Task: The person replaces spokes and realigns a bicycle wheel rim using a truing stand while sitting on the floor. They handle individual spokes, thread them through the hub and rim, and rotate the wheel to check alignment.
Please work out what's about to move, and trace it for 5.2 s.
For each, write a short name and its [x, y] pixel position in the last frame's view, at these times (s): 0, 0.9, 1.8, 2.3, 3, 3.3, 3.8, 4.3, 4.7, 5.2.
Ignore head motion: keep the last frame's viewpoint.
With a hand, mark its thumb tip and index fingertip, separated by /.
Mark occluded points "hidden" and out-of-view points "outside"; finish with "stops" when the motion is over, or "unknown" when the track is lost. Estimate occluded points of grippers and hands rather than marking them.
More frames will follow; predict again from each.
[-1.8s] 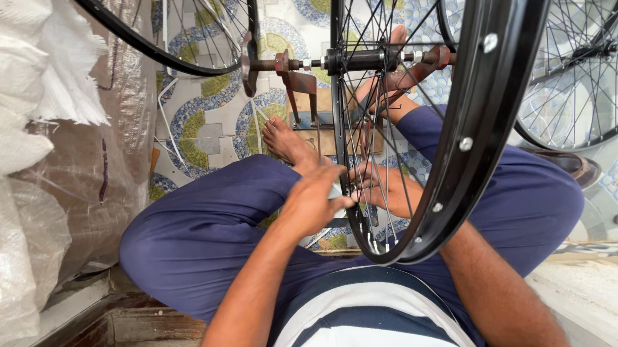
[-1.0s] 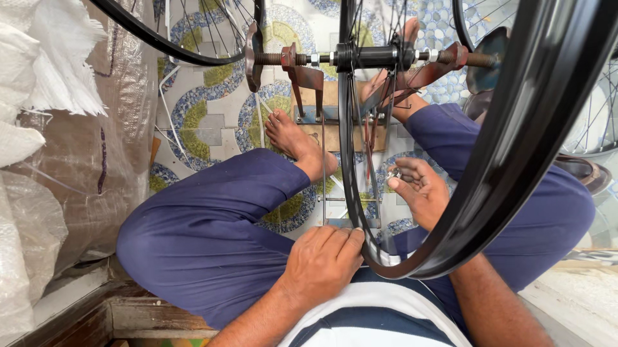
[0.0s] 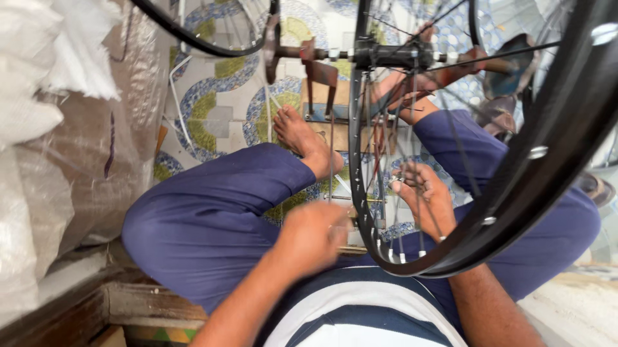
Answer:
black spoked bicycle wheel: [394, 56] [407, 44] [390, 60] [389, 58] [389, 59] [386, 59] [387, 58] [391, 60] [388, 56] [387, 56]
small round metal spoke wrench: [397, 177] [392, 179] [396, 183] [396, 181] [370, 185] [361, 189] [359, 189] [360, 190] [367, 183] [362, 182]
left hand: [342, 230]/[349, 215] [326, 189]/[324, 178] [351, 243]/[359, 223] [359, 253]/[362, 228] [360, 258]/[363, 236] [361, 258]/[365, 237] [362, 255]/[364, 238] [360, 254]/[367, 240] [361, 252]/[365, 236] [362, 249]/[367, 233]
right hand: [392, 187]/[398, 168] [392, 184]/[399, 164] [393, 191]/[399, 168] [392, 188]/[401, 168] [372, 195]/[370, 172] [352, 200]/[361, 178] [343, 202]/[374, 185] [361, 206]/[354, 192] [354, 198]/[365, 186] [351, 194]/[358, 177]

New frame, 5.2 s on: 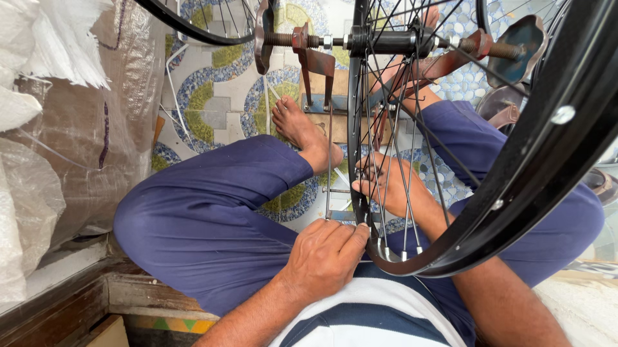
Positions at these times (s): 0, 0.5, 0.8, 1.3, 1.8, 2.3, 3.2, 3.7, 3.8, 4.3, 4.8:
small round metal spoke wrench: [363, 173] [361, 177] [376, 154] [388, 160] [378, 172] [364, 175] [356, 177] [365, 178] [363, 176] [361, 175] [359, 179]
left hand: [362, 242]/[366, 226] [359, 244]/[366, 228] [392, 288]/[371, 249] [360, 250]/[363, 227] [363, 253]/[365, 232] [360, 250]/[364, 229] [362, 250]/[365, 230] [362, 251]/[365, 229] [361, 250]/[364, 231] [362, 248]/[365, 232] [363, 254]/[365, 232]
right hand: [351, 186]/[359, 168] [364, 186]/[363, 161] [376, 161]/[382, 148] [387, 162]/[392, 150] [374, 171]/[374, 158] [354, 190]/[372, 175] [364, 181]/[360, 162] [352, 192]/[364, 173] [354, 192]/[366, 174] [361, 190]/[357, 170] [359, 191]/[360, 171]

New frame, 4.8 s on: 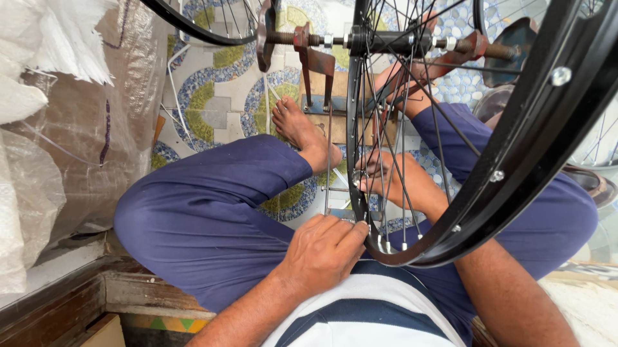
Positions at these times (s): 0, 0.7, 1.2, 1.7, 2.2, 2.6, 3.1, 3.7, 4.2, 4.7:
small round metal spoke wrench: [359, 177] [391, 151] [393, 153] [394, 151] [396, 152] [371, 168] [363, 178] [358, 182] [365, 179] [382, 220]
left hand: [363, 250]/[365, 228] [357, 246]/[360, 219] [362, 249]/[363, 222] [362, 250]/[363, 223] [360, 240]/[362, 221] [363, 248]/[366, 226] [364, 249]/[366, 225] [362, 248]/[364, 226] [358, 177]/[360, 160] [369, 220]/[399, 198]
right hand: [359, 189]/[360, 169] [392, 151]/[396, 141] [393, 152]/[397, 142] [393, 153]/[397, 143] [394, 153]/[399, 144] [372, 170]/[373, 158] [343, 190]/[378, 165] [353, 194]/[376, 179] [367, 194]/[365, 181] [389, 258]/[395, 242]

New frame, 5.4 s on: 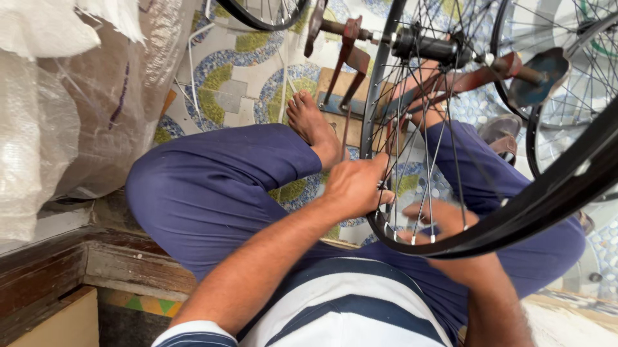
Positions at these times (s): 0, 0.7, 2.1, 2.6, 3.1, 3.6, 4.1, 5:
small round metal spoke wrench: [382, 188] [385, 199] [379, 193] [381, 191] [374, 188] [378, 184] [402, 171] [406, 174]
left hand: [393, 202]/[378, 175] [392, 220]/[381, 199] [390, 263]/[393, 238] [390, 259]/[391, 236] [389, 262]/[392, 239] [387, 261]/[390, 238] [394, 259]/[394, 233] [376, 250]/[380, 224]
right hand: [405, 227]/[415, 208] [399, 250]/[405, 232] [383, 193]/[379, 179] [380, 195]/[383, 184] [363, 194]/[384, 191] [379, 190]/[374, 179] [406, 172]/[407, 162] [409, 175]/[411, 165]

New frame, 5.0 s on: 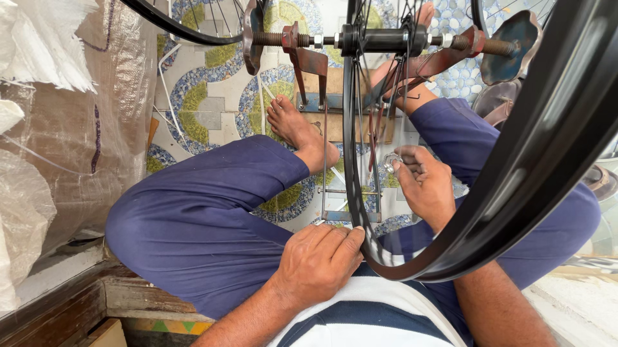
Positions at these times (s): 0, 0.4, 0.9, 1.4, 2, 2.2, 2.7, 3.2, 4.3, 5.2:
black spoked bicycle wheel: [383, 40] [383, 40] [383, 40] [384, 41] [388, 35] [394, 32] [397, 31] [395, 36] [382, 39] [385, 36]
small round metal spoke wrench: [393, 163] [392, 163] [391, 164] [383, 170] [357, 181] [353, 191] [346, 208] [359, 188] [410, 163] [384, 161]
left hand: [362, 256]/[360, 230] [362, 257]/[360, 230] [363, 256]/[361, 230] [359, 252]/[360, 232] [344, 175]/[341, 165] [362, 168]/[356, 160] [361, 210]/[376, 185] [368, 189]/[354, 171] [356, 249]/[356, 223] [320, 189]/[316, 177]
right hand: [396, 164]/[397, 152] [396, 164]/[398, 152] [395, 165]/[397, 153] [388, 170]/[391, 157] [366, 183]/[364, 165] [363, 191]/[358, 179] [385, 200]/[393, 184] [366, 185]/[362, 176] [403, 159]/[404, 149] [383, 172]/[383, 160]

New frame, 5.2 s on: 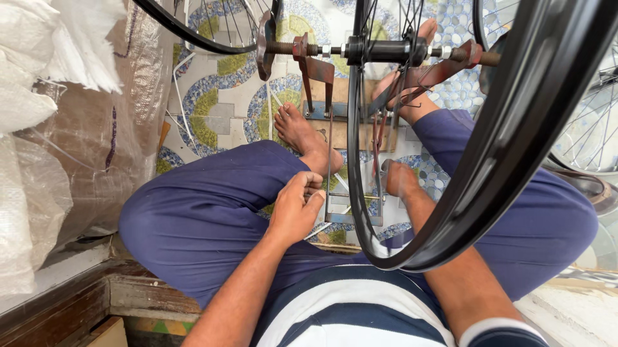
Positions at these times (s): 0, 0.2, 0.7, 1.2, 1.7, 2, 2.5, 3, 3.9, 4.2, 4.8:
black spoked bicycle wheel: [385, 51] [385, 51] [385, 51] [396, 43] [391, 41] [387, 41] [397, 52] [450, 99] [411, 65] [417, 45] [405, 79]
small round metal spoke wrench: [385, 168] hidden hidden hidden hidden hidden hidden outside hidden hidden hidden
left hand: [322, 191]/[318, 180] [324, 195]/[323, 185] [331, 187]/[327, 178] [392, 93]/[380, 43] [319, 203]/[321, 189] [331, 227]/[326, 207] [350, 274]/[342, 240] [525, 330]/[444, 238] [449, 196]/[423, 154] [423, 205]/[400, 162] [344, 36]/[322, 29]
right hand: [385, 180]/[386, 168] [387, 173]/[388, 172] [404, 198]/[399, 192] [370, 221]/[378, 179] [361, 221]/[373, 193] [358, 220]/[370, 202] [372, 233]/[390, 186] unknown

